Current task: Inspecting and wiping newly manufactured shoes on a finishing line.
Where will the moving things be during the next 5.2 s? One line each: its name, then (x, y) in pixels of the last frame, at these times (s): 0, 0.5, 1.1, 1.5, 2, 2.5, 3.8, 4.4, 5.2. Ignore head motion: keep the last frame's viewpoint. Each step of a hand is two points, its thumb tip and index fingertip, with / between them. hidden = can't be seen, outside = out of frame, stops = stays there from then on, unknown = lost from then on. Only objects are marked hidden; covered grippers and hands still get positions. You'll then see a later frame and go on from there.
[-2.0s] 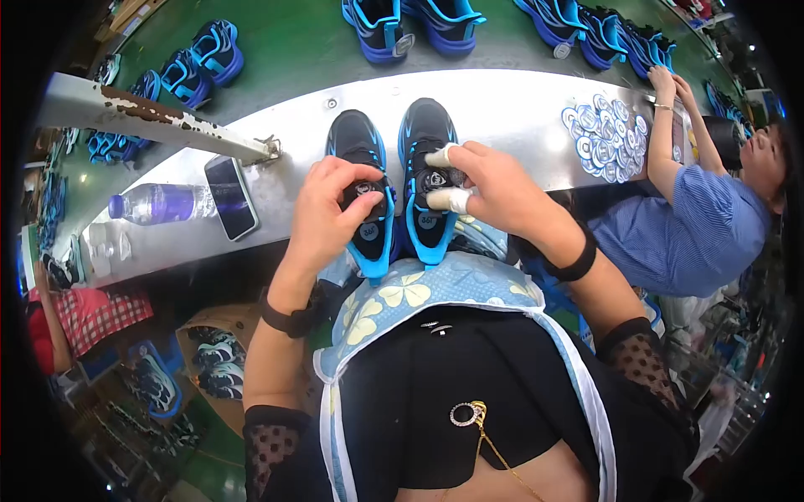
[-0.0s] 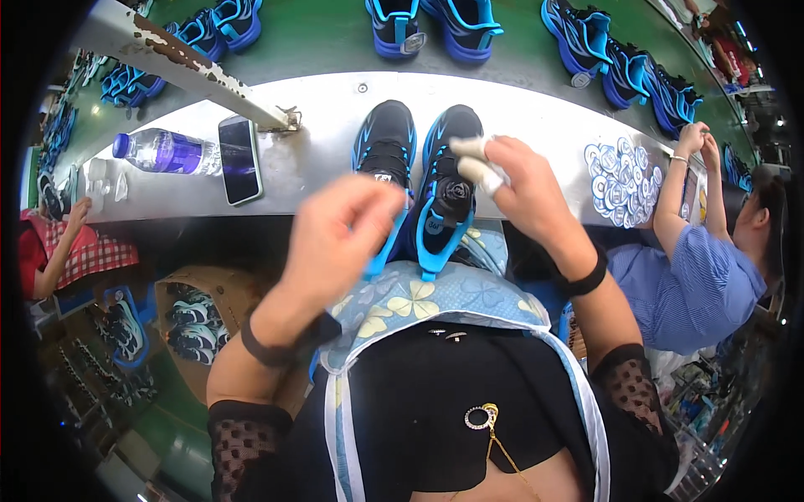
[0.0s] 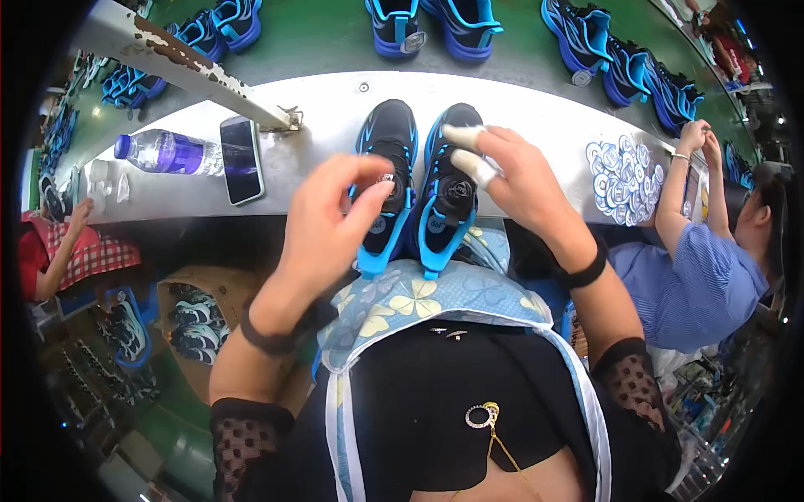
black and blue sneaker: (384, 176) (376, 189) (378, 190) (381, 188) (380, 196) (376, 176) (406, 4) stops
black and blue sneaker: (450, 188) (450, 188) (450, 188) (450, 188) (450, 188) (439, 180) (457, 0) stops
black and blue sneaker: (394, 24) (394, 24) (394, 24) (394, 24) (394, 24) (394, 24) (319, 12) (355, 124) (348, 146)
black and blue sneaker: (465, 26) (465, 26) (465, 26) (465, 26) (465, 26) (465, 26) (378, 13) (420, 168) (422, 187)
left hand: (398, 212)/(396, 199) (392, 208)/(406, 173) (393, 219)/(410, 183) (389, 207)/(374, 164) (384, 221)/(389, 196) (401, 276)/(408, 234) (339, 29)/(359, 0) (364, 222)/(383, 200) (390, 224)/(393, 233)
right hand: (451, 168)/(444, 139) (416, 156)/(393, 135) (418, 153)/(394, 133) (415, 154)/(393, 131) (413, 158)/(393, 135) (471, 179)/(469, 150) (507, 180)/(491, 168) (496, 192)/(482, 175) (429, 209)/(401, 189)

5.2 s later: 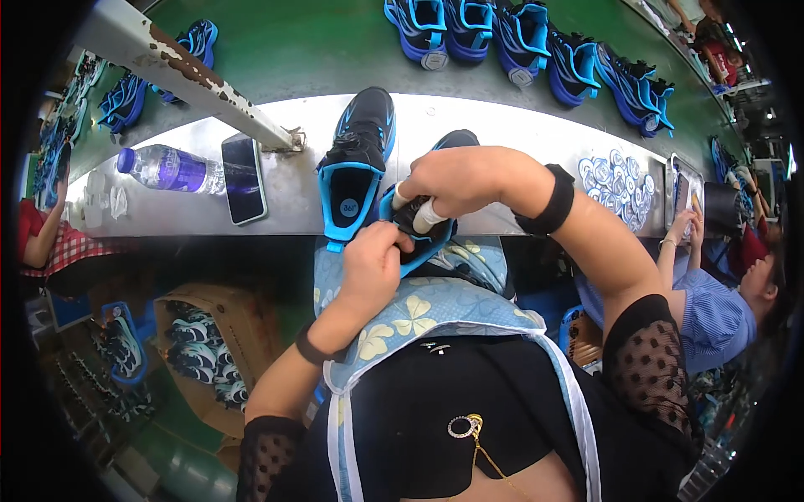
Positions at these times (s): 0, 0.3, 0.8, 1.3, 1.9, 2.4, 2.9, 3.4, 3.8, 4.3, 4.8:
black and blue sneaker: (357, 163) (357, 163) (357, 163) (356, 171) (356, 168) (369, 198) (374, 197) (373, 202) (374, 200) (376, 209) (370, 214)
left hand: (397, 243)/(400, 251) (412, 239)/(420, 247) (413, 235)/(427, 235) (330, 181)/(324, 179) (355, 189)/(359, 206) (366, 244)/(369, 225) (388, 219)/(392, 202) (378, 219)/(392, 191) (387, 215)/(388, 187) (376, 226)/(392, 183) (379, 245)/(394, 212)
right hand: (434, 228)/(407, 209) (435, 222)/(408, 196) (425, 223)/(429, 201) (379, 171)/(339, 144) (371, 181)/(353, 152) (453, 224)/(429, 201) (439, 215)/(436, 182) (432, 223)/(443, 198) (436, 215)/(444, 186) (447, 200)/(438, 168) (398, 179)/(378, 157)

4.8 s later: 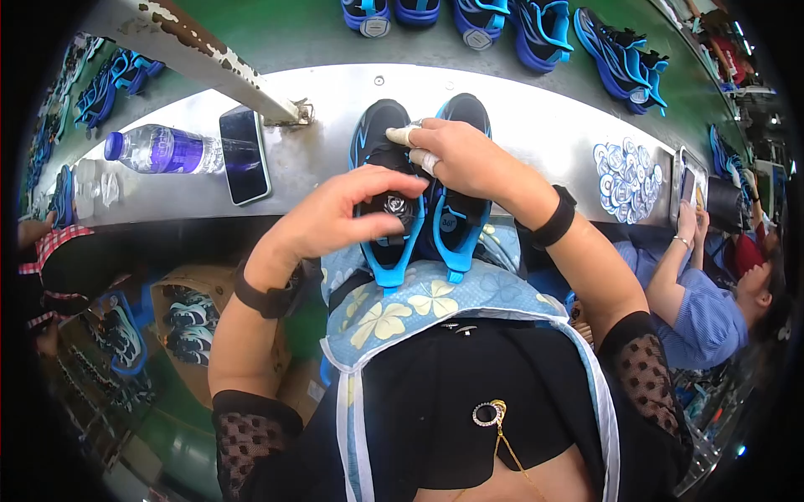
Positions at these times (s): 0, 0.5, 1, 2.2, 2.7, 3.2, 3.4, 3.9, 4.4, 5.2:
black and blue sneaker: (387, 192) (386, 189) (384, 188) (380, 185) (381, 179) (385, 170) stops
left hand: (400, 228)/(416, 192) (401, 216)/(394, 170) (397, 220)/(397, 193) (371, 224)/(395, 230) (361, 232)/(386, 231) (444, 201)/(460, 213) (448, 204)/(463, 216) (447, 199)/(460, 214) (439, 199)/(455, 212) (440, 200)/(453, 216)
right hand: (417, 155)/(395, 131) (420, 160)/(394, 131) (419, 162)/(394, 127) (391, 213)/(378, 182) (458, 154)/(448, 127) (461, 204)/(456, 174) (459, 207)/(453, 189) (489, 205)/(466, 160) (471, 198)/(458, 175) (424, 161)/(418, 136)

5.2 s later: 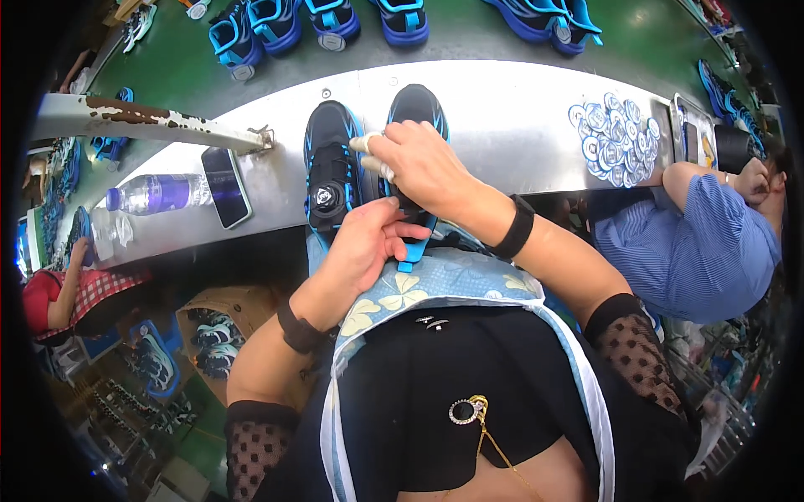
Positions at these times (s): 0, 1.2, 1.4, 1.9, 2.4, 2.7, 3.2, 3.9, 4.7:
black and blue sneaker: (332, 178) (327, 177) (322, 159) (323, 151) (283, 11) (259, 28) stops
black and blue sneaker: (413, 173) (385, 170) (378, 177) (382, 164) (332, 11) (305, 15) stops
black and blue sneaker: (332, 20) (332, 20) (332, 20) (313, 1) (446, 36) (367, 87) (348, 110) stops
black and blue sneaker: (402, 19) (402, 19) (402, 19) (370, 2) (506, 57) (432, 102) (409, 145) (415, 170) (400, 179)
left hand: (394, 197)/(413, 210) (341, 230)/(316, 172) (337, 218)/(333, 153) (329, 210)/(340, 157) (314, 19)/outside (319, 104)/(313, 81) (382, 212)/(392, 212) (376, 190)/(384, 189) (396, 202)/(406, 213)
right hand: (372, 162)/(362, 140) (400, 226)/(411, 161) (415, 144)/(409, 115) (369, 23)/(356, 10) (486, 75)/(471, 60) (381, 187)/(372, 143) (424, 172)/(380, 120) (428, 187)/(402, 153) (412, 192)/(416, 167)

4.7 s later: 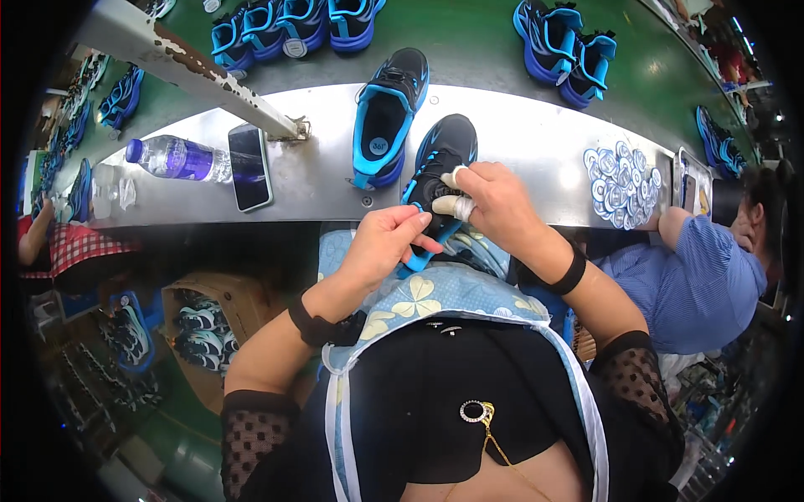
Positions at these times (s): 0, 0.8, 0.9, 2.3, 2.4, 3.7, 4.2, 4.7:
black and blue sneaker: (388, 119) (397, 164) (402, 161) (384, 169) (383, 168) (379, 176) (382, 169) (382, 169)
black and blue sneaker: (435, 191) (449, 206) (449, 206) (459, 186) (459, 185) (457, 192) stops
left hand: (427, 213)/(433, 224) (371, 170)/(371, 179) (377, 173)/(377, 188) (397, 183)/(408, 165) (397, 184)/(408, 165) (380, 181)/(391, 155) (429, 212)/(434, 228) (449, 223)/(444, 240)
right hand: (444, 206)/(452, 182) (420, 181)/(384, 162) (420, 178)/(384, 158) (453, 196)/(453, 173) (452, 198)/(452, 175) (451, 206)/(458, 182) (474, 136)/(485, 126) (468, 138)/(478, 114)

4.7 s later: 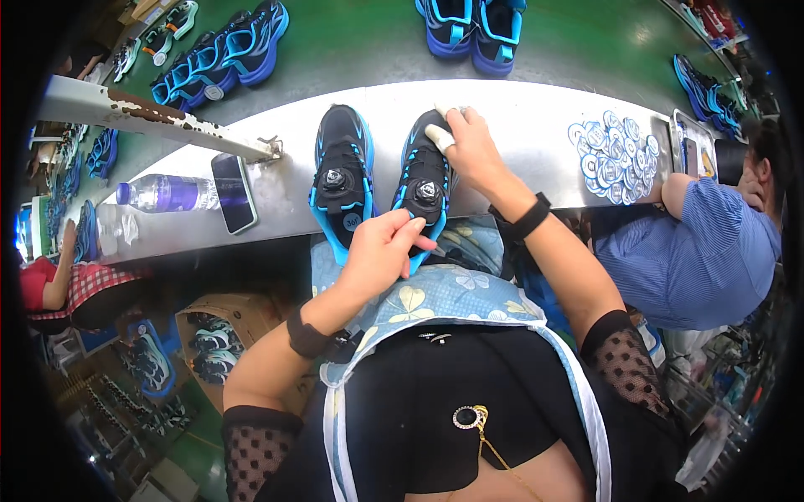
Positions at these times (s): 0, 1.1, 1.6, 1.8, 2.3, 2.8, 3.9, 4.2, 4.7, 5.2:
black and blue sneaker: (340, 179) (346, 189) (339, 196) (341, 192) (342, 194) (337, 193) (342, 193) (342, 191) (347, 189) (350, 186)
left hand: (420, 222)/(419, 240) (356, 200)/(358, 163) (353, 229)/(368, 192) (359, 215)/(348, 163) (366, 224)/(346, 185) (318, 215)/(325, 202) (340, 222)/(363, 226) (339, 220)/(360, 226) (340, 218)/(362, 222) (338, 217)/(361, 218)
right hand: (435, 131)/(442, 106) (374, 159)/(369, 140) (377, 159)/(362, 140) (379, 162)/(360, 137) (380, 168)/(358, 137) (382, 166)/(357, 136) (363, 215)/(350, 197) (351, 210)/(342, 188) (365, 197)/(351, 175) (362, 190)/(354, 166)

